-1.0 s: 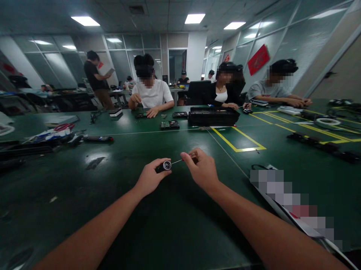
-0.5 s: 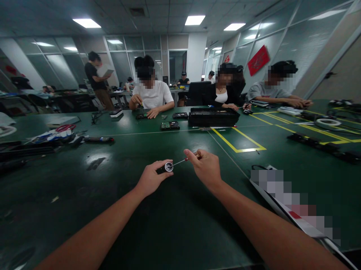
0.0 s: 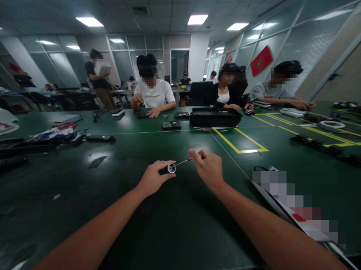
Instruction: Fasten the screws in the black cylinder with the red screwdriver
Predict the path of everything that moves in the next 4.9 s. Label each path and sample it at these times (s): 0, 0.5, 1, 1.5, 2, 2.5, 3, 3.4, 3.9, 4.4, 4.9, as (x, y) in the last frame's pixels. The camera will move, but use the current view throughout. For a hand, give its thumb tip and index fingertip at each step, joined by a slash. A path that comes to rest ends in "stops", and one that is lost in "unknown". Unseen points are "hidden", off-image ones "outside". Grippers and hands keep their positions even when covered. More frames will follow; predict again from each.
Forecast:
right hand: (190, 149)/(194, 164) (184, 160)/(181, 158) (188, 158)/(182, 149) (185, 159)/(181, 150) (188, 153)/(186, 155) (193, 149)/(190, 153) (185, 155)/(185, 159) (186, 155)/(183, 158) (186, 156)/(181, 150) (187, 157)/(185, 153) (195, 148)/(193, 152)

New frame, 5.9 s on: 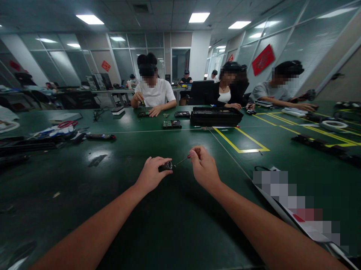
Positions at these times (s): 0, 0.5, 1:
black cylinder with silver rim: (166, 167) (156, 158) (169, 172)
left hand: (171, 171)/(172, 160) (160, 158)/(162, 153) (177, 172)/(176, 167)

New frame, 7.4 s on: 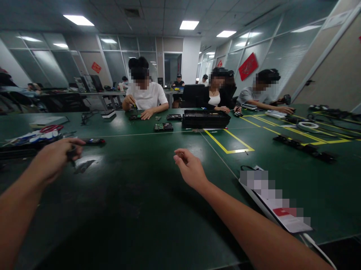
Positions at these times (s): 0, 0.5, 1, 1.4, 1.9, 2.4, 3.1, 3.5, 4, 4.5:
red screwdriver: hidden hidden (176, 159) (175, 162) (175, 164) (174, 164) (172, 166) (174, 166) (178, 160) (176, 161)
black cylinder with silver rim: (71, 154) (155, 170) stops
left hand: (73, 150)/(84, 146) (161, 173)/(161, 166) (164, 175)/(165, 163) (163, 174)/(165, 163) (162, 175)/(165, 164) stops
right hand: (175, 157)/(173, 153) (176, 157)/(175, 159) (180, 158)/(177, 157) (176, 161)/(173, 159) (176, 159)/(172, 157) (175, 160)/(170, 153) (173, 162)/(170, 157) (174, 163)/(173, 157) (184, 151)/(181, 155) (180, 154)/(178, 158)

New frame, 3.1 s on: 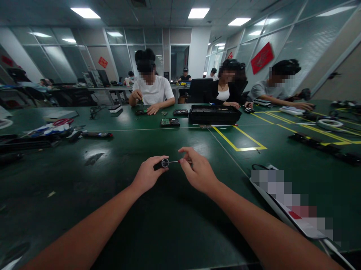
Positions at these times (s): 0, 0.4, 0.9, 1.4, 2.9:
red screwdriver: (180, 161) (182, 161) (186, 155) stops
left hand: (166, 168)/(169, 157) (167, 168)/(170, 157) (166, 168)/(170, 158) (168, 168)/(171, 158) (162, 166)/(161, 166)
right hand: (181, 158)/(178, 152) (182, 159)/(181, 152) (192, 146)/(189, 151) (189, 150)/(186, 154) (188, 150)/(186, 153)

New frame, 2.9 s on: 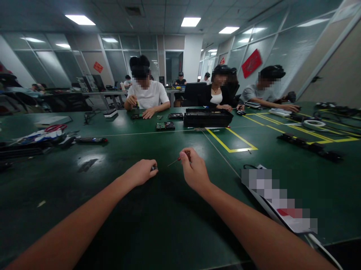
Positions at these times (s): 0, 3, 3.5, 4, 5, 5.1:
black cylinder with silver rim: hidden hidden hidden (59, 167) (160, 167) (160, 166)

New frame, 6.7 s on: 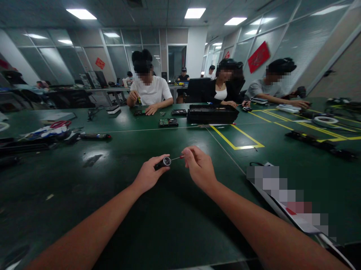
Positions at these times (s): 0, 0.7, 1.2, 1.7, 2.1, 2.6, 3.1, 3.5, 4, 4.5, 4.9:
right hand: (184, 150)/(182, 156) (187, 152)/(183, 150) (184, 154)/(182, 150) (181, 156)/(179, 154) (183, 152)/(183, 151) (189, 146)/(186, 149) (183, 149)/(181, 153) (183, 150)/(180, 154) (185, 151)/(182, 148) (189, 146)/(185, 149) (190, 145)/(187, 149)

